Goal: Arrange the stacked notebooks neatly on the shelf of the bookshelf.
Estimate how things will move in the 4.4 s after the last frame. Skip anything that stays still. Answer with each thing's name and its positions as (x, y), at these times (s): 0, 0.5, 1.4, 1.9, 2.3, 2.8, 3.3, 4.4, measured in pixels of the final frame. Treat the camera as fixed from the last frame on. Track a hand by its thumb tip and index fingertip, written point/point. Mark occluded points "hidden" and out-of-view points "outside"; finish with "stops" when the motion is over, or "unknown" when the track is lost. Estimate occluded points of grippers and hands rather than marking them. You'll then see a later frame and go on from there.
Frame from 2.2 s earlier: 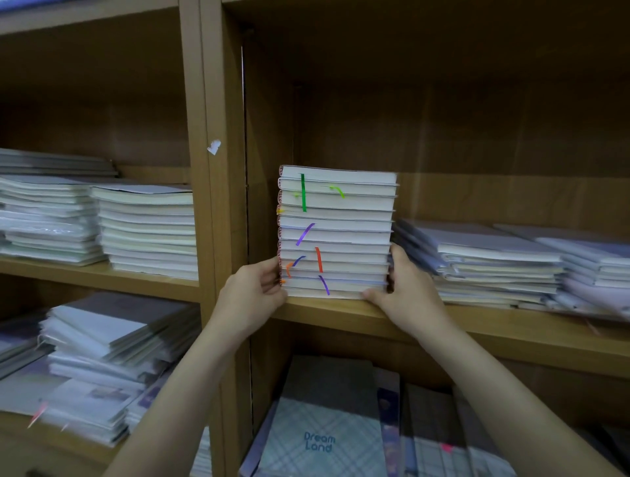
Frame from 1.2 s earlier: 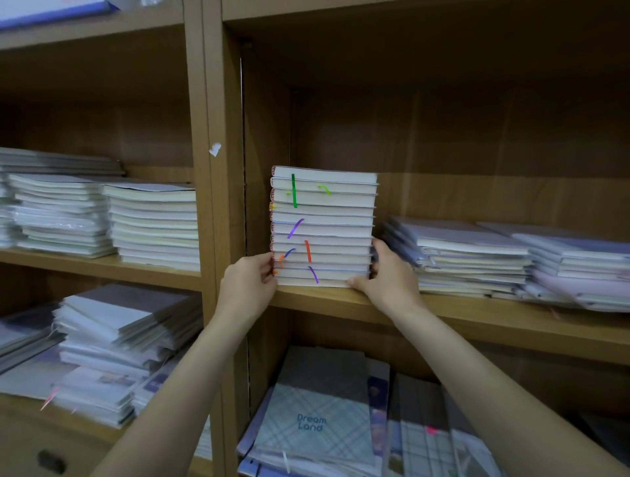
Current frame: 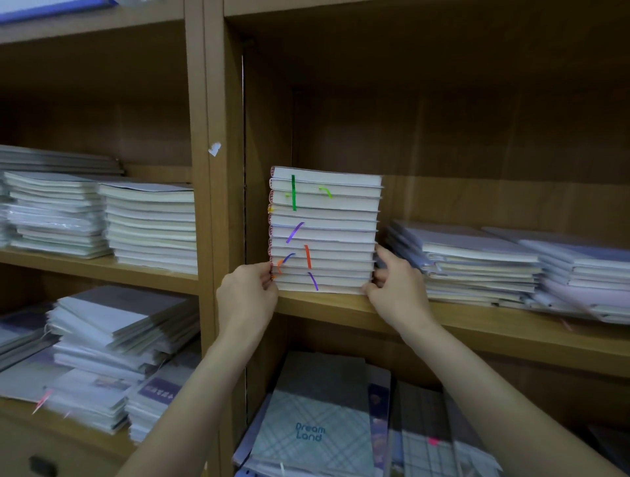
left hand: (270, 273)/(273, 255) (285, 264)/(269, 243) (278, 280)/(275, 252) (281, 277)/(277, 258) (278, 276)/(274, 265) (281, 282)/(275, 260) (279, 283)/(274, 263) (271, 266)/(272, 245)
right hand: (362, 281)/(365, 239) (361, 258)/(358, 249) (356, 279)/(362, 248) (349, 280)/(359, 255) (349, 280)/(357, 260) (341, 286)/(362, 250) (338, 285)/(358, 249) (346, 259)/(358, 250)

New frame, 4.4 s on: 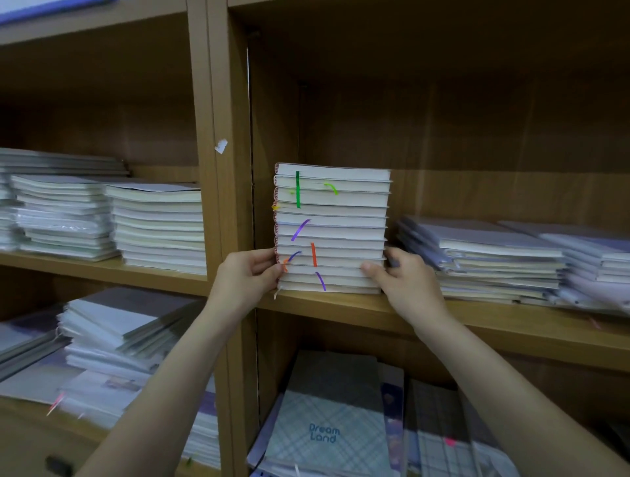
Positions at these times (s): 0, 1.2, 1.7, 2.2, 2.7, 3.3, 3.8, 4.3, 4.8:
left hand: (282, 265)/(282, 244) (287, 171)/(278, 151) (284, 173)/(280, 154) (282, 279)/(277, 224) (288, 281)/(287, 226) (282, 269)/(280, 227) (287, 283)/(274, 228) (295, 250)/(265, 176) (285, 203)/(280, 155)
right hand: (359, 257)/(371, 248) (368, 170)/(365, 162) (367, 171)/(366, 162) (360, 263)/(374, 245) (350, 278)/(374, 239) (347, 277)/(372, 244) (356, 288)/(372, 239) (361, 274)/(394, 188) (354, 240)/(375, 156)

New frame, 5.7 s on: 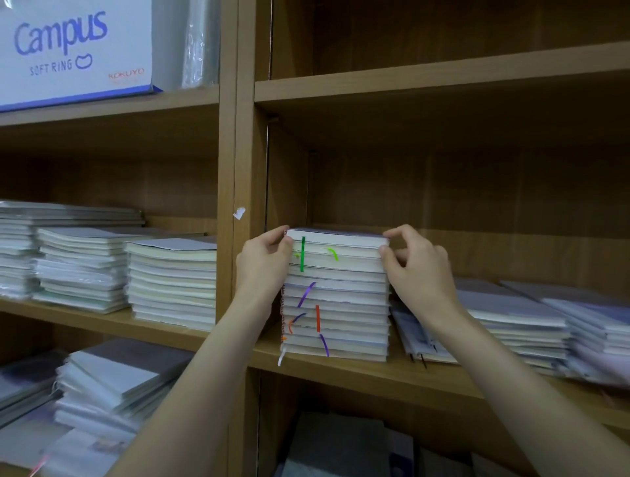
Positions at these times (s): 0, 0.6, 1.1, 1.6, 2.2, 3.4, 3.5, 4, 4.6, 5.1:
tall stack of notebooks with ribbon bookmarks: (336, 296) (335, 295) (335, 294) (337, 293) (340, 291) (317, 284) (319, 283) stops
left hand: (286, 231)/(281, 219) (293, 254)/(282, 220) (293, 277)/(277, 233) (290, 311)/(289, 281) (301, 329)/(293, 282) (309, 357)/(295, 320) (312, 360)/(298, 321) (325, 361)/(306, 337) (318, 337)/(300, 290) (326, 338)/(307, 296)
right hand: (380, 241)/(379, 234) (367, 261)/(377, 232) (371, 284)/(399, 235) (362, 320)/(370, 310) (356, 334)/(374, 321) (327, 344)/(354, 310) (328, 342)/(356, 310) (333, 333)/(355, 310) (337, 327)/(358, 294) (342, 332)/(355, 317)

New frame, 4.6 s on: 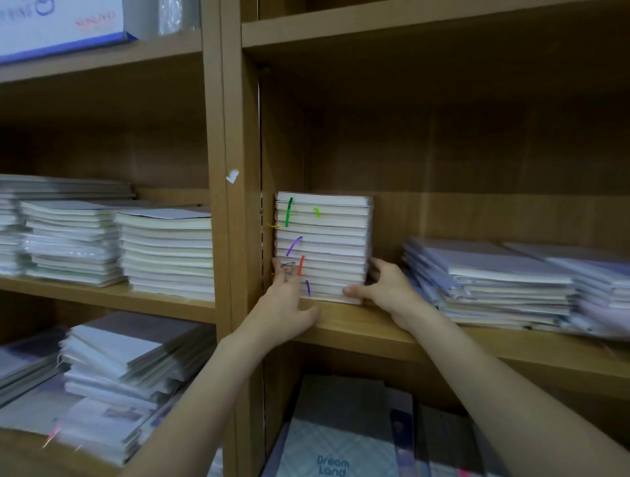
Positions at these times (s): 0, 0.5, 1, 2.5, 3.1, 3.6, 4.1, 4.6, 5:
short stack of thin lavender notebooks: (495, 284) (495, 284) (495, 284) (495, 284) (495, 284) (495, 284) (452, 282) (449, 281) (441, 281)
left hand: (320, 302)/(300, 257) (328, 303)/(308, 262) (322, 304)/(306, 273) (324, 297)/(285, 272) (324, 295)/(307, 280) (494, 312)/(447, 229) (433, 308)/(413, 253) (420, 307)/(404, 248) (414, 315)/(395, 247)
right hand: (339, 293)/(359, 259) (344, 297)/(356, 282) (343, 301)/(354, 282) (349, 287)/(360, 288) (376, 297)/(369, 280) (536, 303)/(525, 233) (492, 314)/(481, 249) (478, 317)/(496, 251) (479, 322)/(483, 256)

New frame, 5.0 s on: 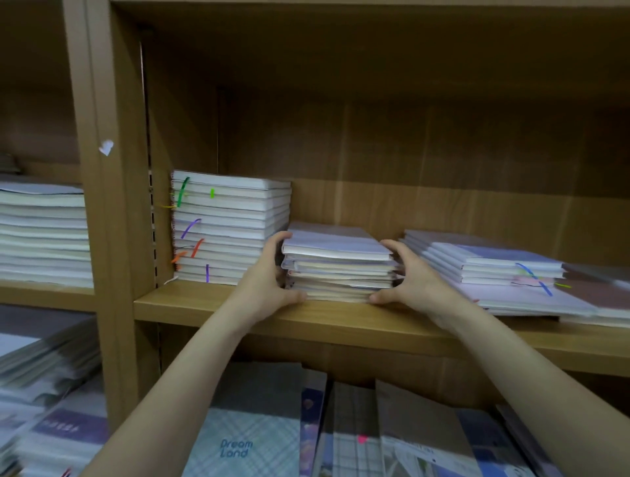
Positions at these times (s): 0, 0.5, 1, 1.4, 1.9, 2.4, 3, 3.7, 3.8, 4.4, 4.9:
left hand: (307, 295)/(293, 231) (309, 301)/(297, 239) (325, 252)/(294, 222) (321, 284)/(302, 251) (323, 280)/(317, 250) (321, 276)/(311, 252) (306, 274)/(297, 243) (309, 296)/(305, 258) (309, 295)/(303, 258) (302, 297)/(296, 260) (302, 304)/(302, 256)
right hand: (364, 300)/(375, 240) (374, 301)/(379, 263) (379, 250)/(390, 237) (362, 273)/(380, 238) (366, 281)/(389, 237) (365, 287)/(389, 236) (372, 266)/(392, 235) (366, 295)/(385, 243) (366, 294)/(383, 242) (365, 296)/(387, 250) (373, 292)/(370, 272)

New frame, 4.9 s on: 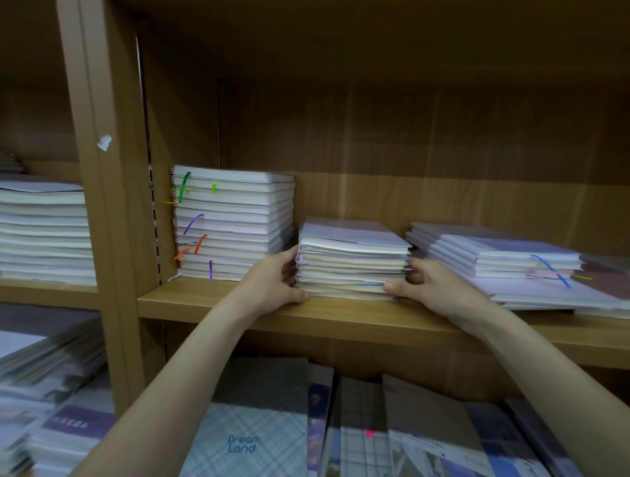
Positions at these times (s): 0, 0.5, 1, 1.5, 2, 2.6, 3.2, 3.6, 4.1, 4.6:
left hand: (308, 300)/(307, 251) (298, 297)/(303, 251) (309, 294)/(321, 258) (337, 267)/(296, 212) (333, 254)/(310, 224) (337, 251)/(299, 217) (294, 219)/(315, 243) (290, 220)/(303, 245) (293, 218)/(310, 229) (301, 244)/(314, 254)
right hand: (380, 286)/(376, 266) (375, 298)/(379, 268) (361, 283)/(381, 228) (374, 246)/(398, 211) (379, 238)/(400, 225) (389, 205)/(392, 220) (405, 213)/(375, 233) (409, 229)/(383, 242) (413, 214)/(395, 233) (408, 247)/(398, 247)

